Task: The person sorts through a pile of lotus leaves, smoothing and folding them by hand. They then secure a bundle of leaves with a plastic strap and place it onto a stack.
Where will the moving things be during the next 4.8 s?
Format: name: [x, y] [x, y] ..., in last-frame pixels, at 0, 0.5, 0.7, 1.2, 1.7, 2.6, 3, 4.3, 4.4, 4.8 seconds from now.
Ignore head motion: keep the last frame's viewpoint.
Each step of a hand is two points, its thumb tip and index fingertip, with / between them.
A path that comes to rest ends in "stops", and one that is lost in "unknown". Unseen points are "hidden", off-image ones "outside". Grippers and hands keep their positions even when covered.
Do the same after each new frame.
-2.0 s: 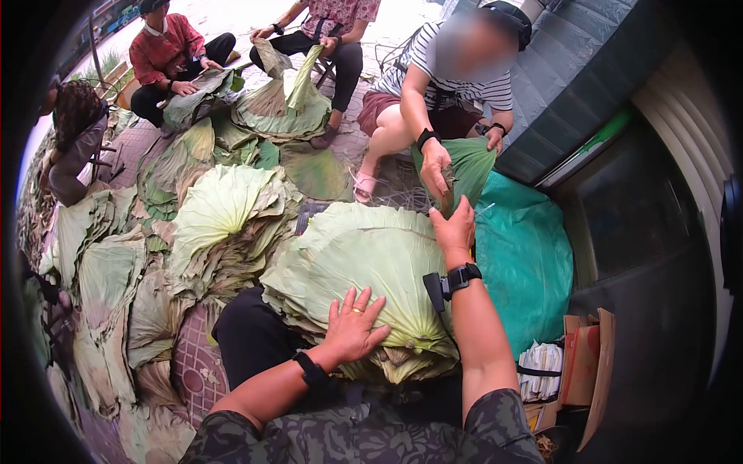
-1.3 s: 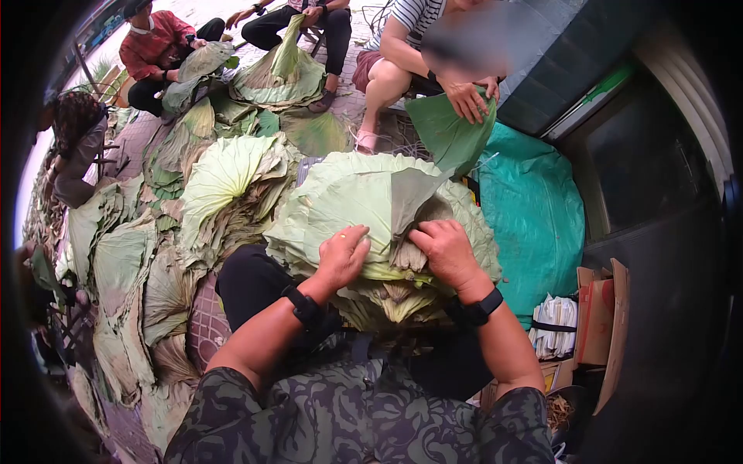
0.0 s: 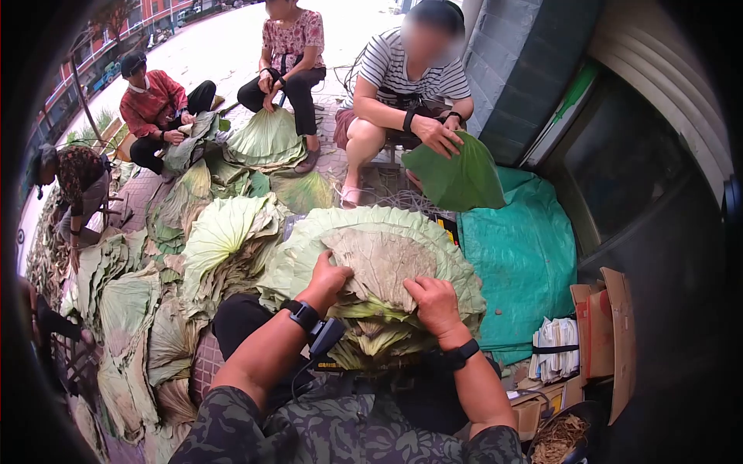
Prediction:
green lotus leaf with pale underside: [457, 176] [457, 176] [457, 176] [457, 176] [457, 176] [399, 202] [374, 260] stops
left hand: [352, 271]/[338, 254] [373, 285]/[367, 256] [375, 302]/[374, 281] [377, 305]/[377, 282] [380, 305]/[379, 282] [379, 306]/[372, 279] [333, 255]/[333, 257] [395, 315]/[393, 288] stops
right hand: [420, 294]/[408, 282] [427, 288]/[430, 265] [410, 310]/[414, 289] [413, 313]/[419, 293] [419, 286]/[432, 264] [408, 247]/[400, 238] [407, 297]/[394, 288] [431, 323]/[432, 316] [429, 323]/[431, 316] [442, 333]/[448, 316]

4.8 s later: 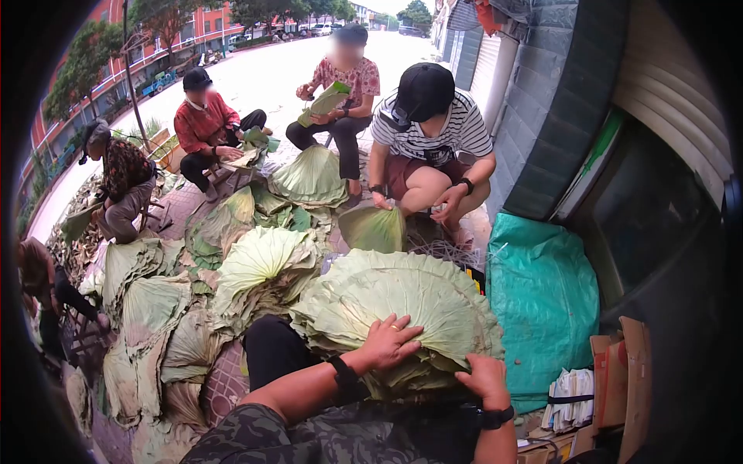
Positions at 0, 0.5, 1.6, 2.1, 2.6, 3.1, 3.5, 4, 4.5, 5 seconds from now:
yellow-green and tan lotus leaf: [373, 229] [373, 229] [373, 229] [373, 229] [373, 229] [373, 229] [373, 229] [373, 229] [373, 229] [455, 275]
left hand: [416, 346]/[419, 328] [414, 352]/[417, 330] [420, 353]/[420, 328] [418, 359]/[421, 337] [410, 345]/[417, 331] [400, 377]/[406, 366] [419, 357]/[421, 340] [417, 355]/[419, 331] [380, 253]/[393, 228] [407, 270]/[406, 269]
right hand: [459, 373]/[467, 357] [431, 349]/[436, 330] [446, 356]/[455, 339] unknown

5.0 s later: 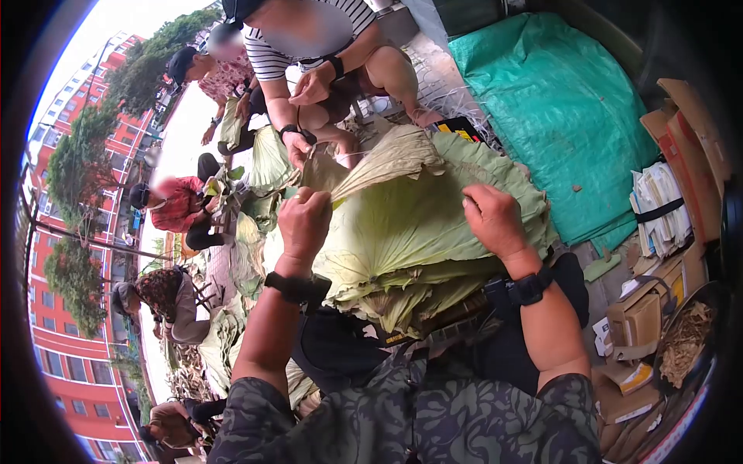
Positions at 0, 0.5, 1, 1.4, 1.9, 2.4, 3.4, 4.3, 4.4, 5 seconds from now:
yellow-green and tan lotus leaf: [389, 162] [384, 202] [386, 203] [390, 207] [397, 211] [394, 211] [401, 212] stops
left hand: [330, 202]/[328, 203] [367, 262]/[369, 251] [388, 260]/[385, 251] [410, 273]/[401, 240] [411, 271]/[404, 238] [418, 273]/[410, 241] [348, 269]/[337, 254] [412, 281]/[406, 251] stops
right hand: [467, 200]/[467, 193] [460, 222]/[453, 186] [462, 209]/[450, 189] [473, 201]/[472, 198] [493, 206]/[491, 198] [440, 225]/[447, 203] [415, 261]/[411, 232] [476, 221]/[480, 209] [497, 213]/[496, 196] [488, 210]/[486, 211]

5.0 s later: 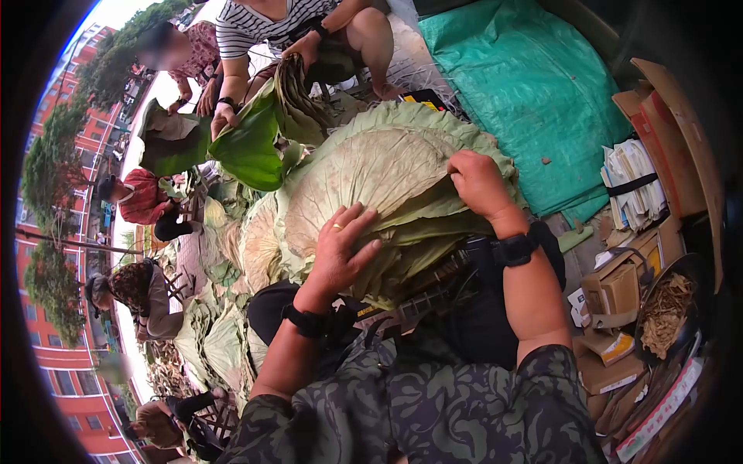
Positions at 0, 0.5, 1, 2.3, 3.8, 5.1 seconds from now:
large bright green lotus leaf: [250, 142] [250, 142] [256, 149] [324, 198] [287, 220] [287, 220]
small tan lotus leaf: hidden hidden hidden hidden [242, 172] [334, 192]
left hand: [376, 245]/[370, 214] [274, 186]/[231, 188] [238, 161]/[246, 158] [324, 252]/[319, 228] [255, 183]/[233, 204] [336, 247]/[327, 221]
right hand: [455, 172]/[452, 173] [458, 169]/[451, 159] [439, 169]/[439, 162] [419, 185]/[407, 179] [357, 229]/[351, 205] [388, 185]/[375, 172]

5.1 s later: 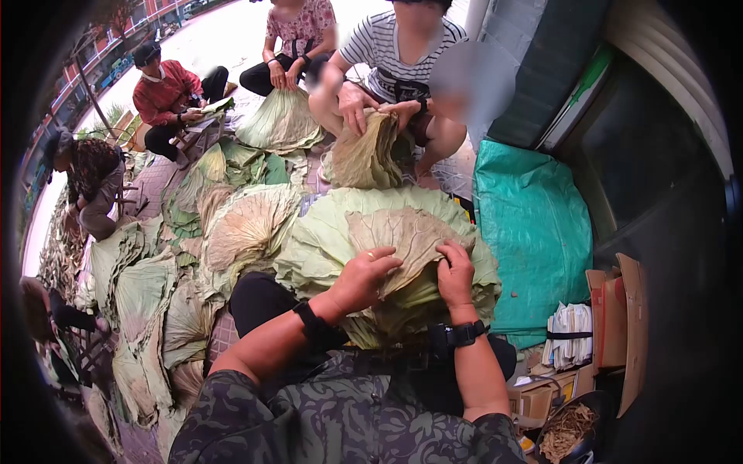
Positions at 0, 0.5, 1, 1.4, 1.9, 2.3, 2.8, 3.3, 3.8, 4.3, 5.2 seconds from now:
small tan lotus leaf: [406, 241] [401, 224] [393, 234] [399, 234] [400, 238] [400, 238] [400, 238] [400, 238] hidden hidden hidden
dry brown lotus leaf: hidden hidden hidden hidden hidden [323, 155] [335, 166] [344, 150] [403, 237] [426, 225] [389, 239]
left hand: [387, 283]/[398, 261] [375, 270]/[381, 260] [367, 268]/[371, 262] [387, 257]/[386, 232] [403, 281]/[399, 255] [394, 272]/[390, 250] [333, 160]/[319, 164] [341, 167]/[345, 162] [378, 287]/[397, 278] [374, 243]/[387, 227] [373, 276]/[379, 260]
right hand: [443, 260]/[439, 246] [443, 260]/[437, 248] [389, 271]/[390, 250] [388, 274]/[389, 254] [430, 265]/[436, 249] [399, 271]/[399, 254] [401, 274]/[399, 257] [400, 273]/[402, 253] [440, 252]/[452, 220] [470, 234]/[468, 220] [404, 265]/[406, 240]

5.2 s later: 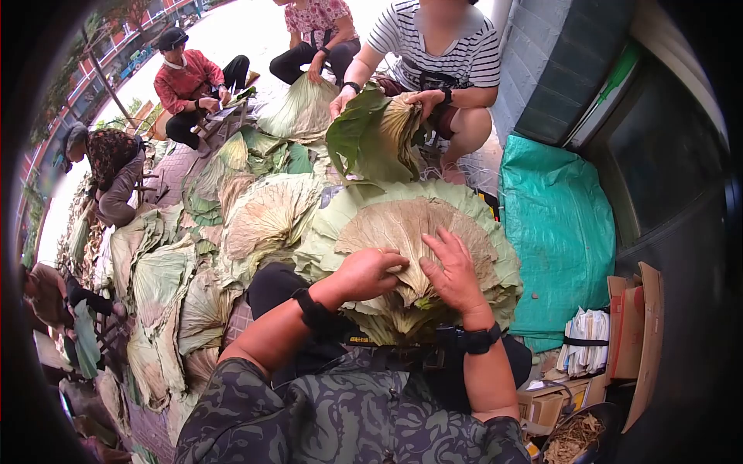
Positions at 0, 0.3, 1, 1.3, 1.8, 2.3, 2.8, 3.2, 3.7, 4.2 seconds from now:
large pale green lotus leaf: [358, 137] [358, 137] [386, 121] [416, 229] [416, 234] [414, 242] [412, 240] stops
left hand: [393, 275]/[401, 258] [358, 181]/[318, 161] [350, 164]/[349, 156] [397, 265]/[406, 256] [353, 227]/[362, 221] [346, 262]/[365, 252] [414, 294]/[419, 264] [406, 295]/[414, 266] [409, 292]/[415, 265] [375, 211]/[345, 192]

